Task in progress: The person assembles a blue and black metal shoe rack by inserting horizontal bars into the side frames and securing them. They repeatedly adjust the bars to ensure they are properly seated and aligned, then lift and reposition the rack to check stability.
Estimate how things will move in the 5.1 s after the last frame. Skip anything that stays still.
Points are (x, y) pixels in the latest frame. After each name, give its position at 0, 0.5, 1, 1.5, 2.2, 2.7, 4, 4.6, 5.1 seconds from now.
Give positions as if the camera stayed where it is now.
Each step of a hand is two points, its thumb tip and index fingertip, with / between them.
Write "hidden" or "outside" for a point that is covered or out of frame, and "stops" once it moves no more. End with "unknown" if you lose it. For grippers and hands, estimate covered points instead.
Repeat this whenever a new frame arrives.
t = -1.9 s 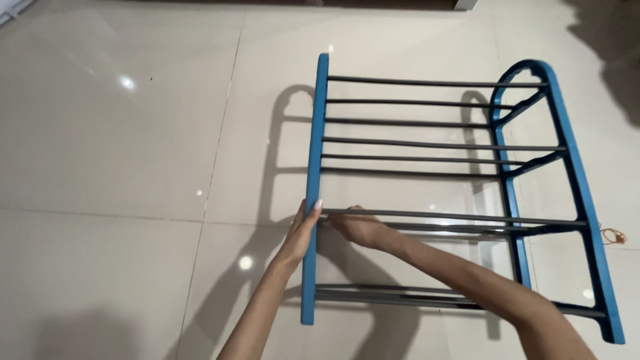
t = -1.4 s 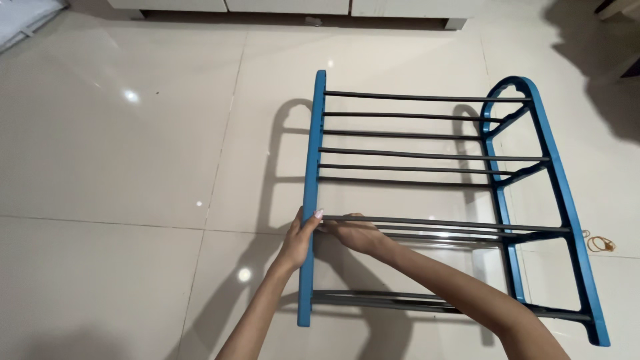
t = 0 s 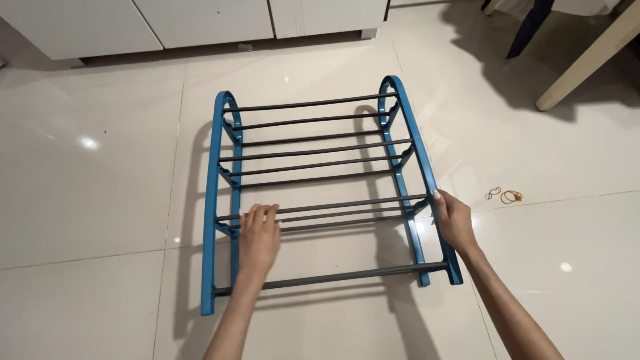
blue and black shoe rack: (320, 190) (331, 188) (369, 179) (370, 180) (366, 189) (365, 188) (368, 190) (360, 182) (345, 172)
left hand: (279, 223)/(276, 204) (273, 220)/(270, 201) (277, 217)/(260, 184) (277, 212)/(257, 188) (263, 207)/(251, 184) (260, 204)/(252, 181) (262, 203)/(251, 180) (264, 203)/(252, 184) (256, 217)/(241, 201)
right hand: (437, 194)/(434, 193) (434, 198)/(448, 189) (445, 178)/(456, 168) (305, 249)/(296, 224) (286, 219)/(290, 218) (285, 221)/(286, 218) (285, 219)/(287, 212) (376, 220)/(375, 208) (449, 202)/(461, 187)

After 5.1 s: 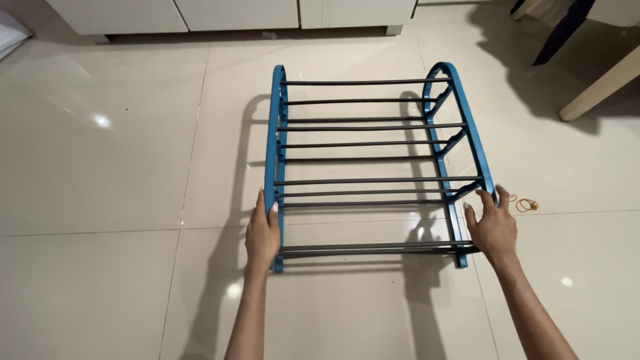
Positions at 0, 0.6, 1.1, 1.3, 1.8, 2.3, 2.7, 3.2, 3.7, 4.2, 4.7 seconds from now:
blue and black shoe rack: (365, 168) (336, 162) (329, 165) (330, 166) (329, 168) (328, 186) (328, 191) (337, 182) (339, 176) (364, 150) (364, 149)
left hand: (275, 206)/(261, 190) (261, 206)/(253, 190) (419, 240)/(420, 231) (439, 240)/(435, 234) (414, 244)/(409, 237) (412, 229)/(413, 213) (422, 203)/(424, 200) (346, 202)/(344, 194) (241, 228)/(229, 205) (263, 191)/(256, 173) (267, 192)/(267, 179)
right hand: (467, 204)/(480, 190) (450, 199)/(451, 178) (448, 197)/(433, 190) (447, 198)/(434, 191) (443, 201)/(438, 188) (431, 230)/(442, 202) (427, 218)/(445, 187) (441, 206)/(452, 188) (447, 212)/(457, 203) (474, 181)/(490, 169) (311, 232)/(312, 226)

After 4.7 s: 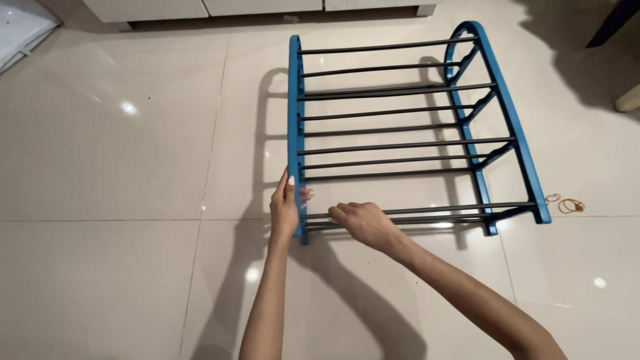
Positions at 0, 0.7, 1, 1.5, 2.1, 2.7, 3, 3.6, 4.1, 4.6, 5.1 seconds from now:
blue and black shoe rack: (395, 135) (387, 140) (385, 139) (387, 79) (399, 80) (396, 85) (403, 86) (411, 80) (407, 68) (363, 66) (360, 66)
left hand: (291, 180)/(290, 167) (290, 185)/(278, 160) (287, 189)/(271, 168) (275, 188)/(257, 171) (237, 83)/(242, 106) (212, 1)/(240, 40) (212, 4)/(238, 41) (205, 20)/(231, 48) outside (378, 9)/outside outside
right hand: (337, 222)/(338, 216) (373, 212)/(374, 196) (492, 154)/(517, 154) (520, 149)/(509, 159) (521, 163)/(518, 163) (516, 166)/(515, 161) (598, 41)/outside outside outside (564, 51)/(531, 60) (620, 60)/(600, 40)

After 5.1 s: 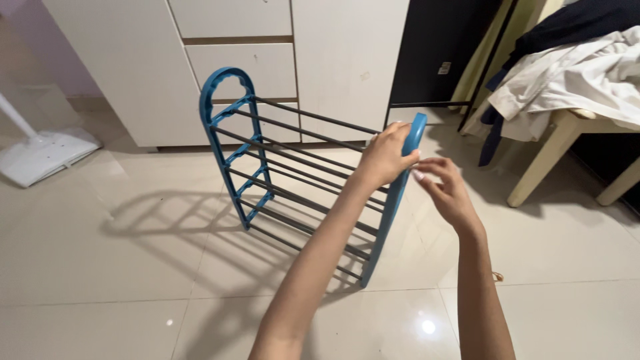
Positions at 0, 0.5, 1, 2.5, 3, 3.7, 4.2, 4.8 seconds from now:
blue and black shoe rack: (310, 180) (332, 187) (359, 184) (356, 191) (340, 204) (330, 203) (323, 203) (332, 210)
left hand: (419, 151)/(411, 126) (384, 184)/(394, 156) (354, 168)/(361, 138) (291, 161)/(288, 134) (323, 197)/(319, 188) (311, 195)/(308, 183) (307, 190)/(303, 178) (280, 178)/(280, 155)
right hand: (418, 177)/(414, 169) (437, 160)/(431, 141) (415, 164)/(412, 159) (382, 181)/(385, 178) (365, 195)/(372, 190) (436, 190)/(462, 175) (444, 193)/(457, 175) (449, 175)/(458, 158)

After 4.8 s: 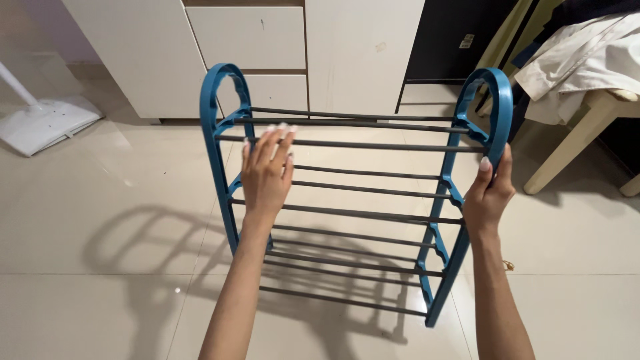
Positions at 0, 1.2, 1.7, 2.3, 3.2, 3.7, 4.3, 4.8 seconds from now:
blue and black shoe rack: (350, 195) (358, 246) (357, 266) (360, 269) (369, 272) stops
left hand: (291, 157)/(292, 132) (264, 210)/(254, 193) (272, 228)/(266, 212) (270, 237)/(271, 221) (278, 241)/(278, 228) stops
right hand: (487, 159)/(498, 139) (455, 203)/(462, 186) (438, 221)/(442, 208) (386, 235)/(389, 223) (295, 247)/(301, 247) stops

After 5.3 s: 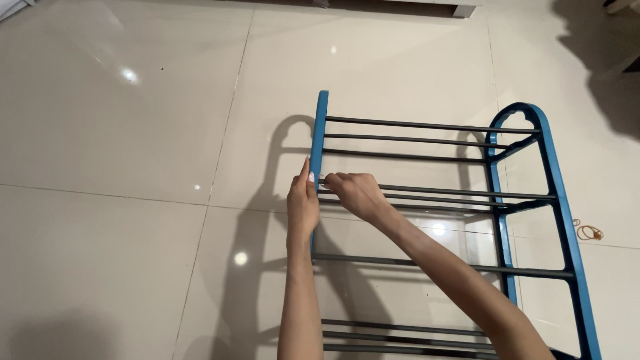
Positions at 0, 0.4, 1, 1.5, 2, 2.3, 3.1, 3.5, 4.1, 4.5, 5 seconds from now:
blue and black shoe rack: (430, 232) (430, 233) (425, 227) (429, 225) (431, 212) (431, 214) (412, 208) (378, 208) (370, 223) (367, 223) (367, 247)
left hand: (310, 175)/(308, 157) (309, 179)/(306, 158) (312, 170)/(309, 154) (305, 213)/(312, 214) (304, 198)/(317, 202) (304, 198)/(315, 204) (301, 208)/(294, 208) (299, 218)/(290, 199) (483, 253)/(476, 250) (478, 254)/(479, 251) (475, 244)/(472, 234)
right hand: (327, 187)/(334, 185) (327, 187)/(332, 185) (354, 228)/(355, 211) (345, 244)/(345, 239) (330, 232)/(344, 232) (328, 233)/(341, 232) (420, 237)/(429, 231) (486, 249)/(522, 212) (498, 276)/(517, 219) (492, 271)/(513, 219) (500, 228)/(508, 210)

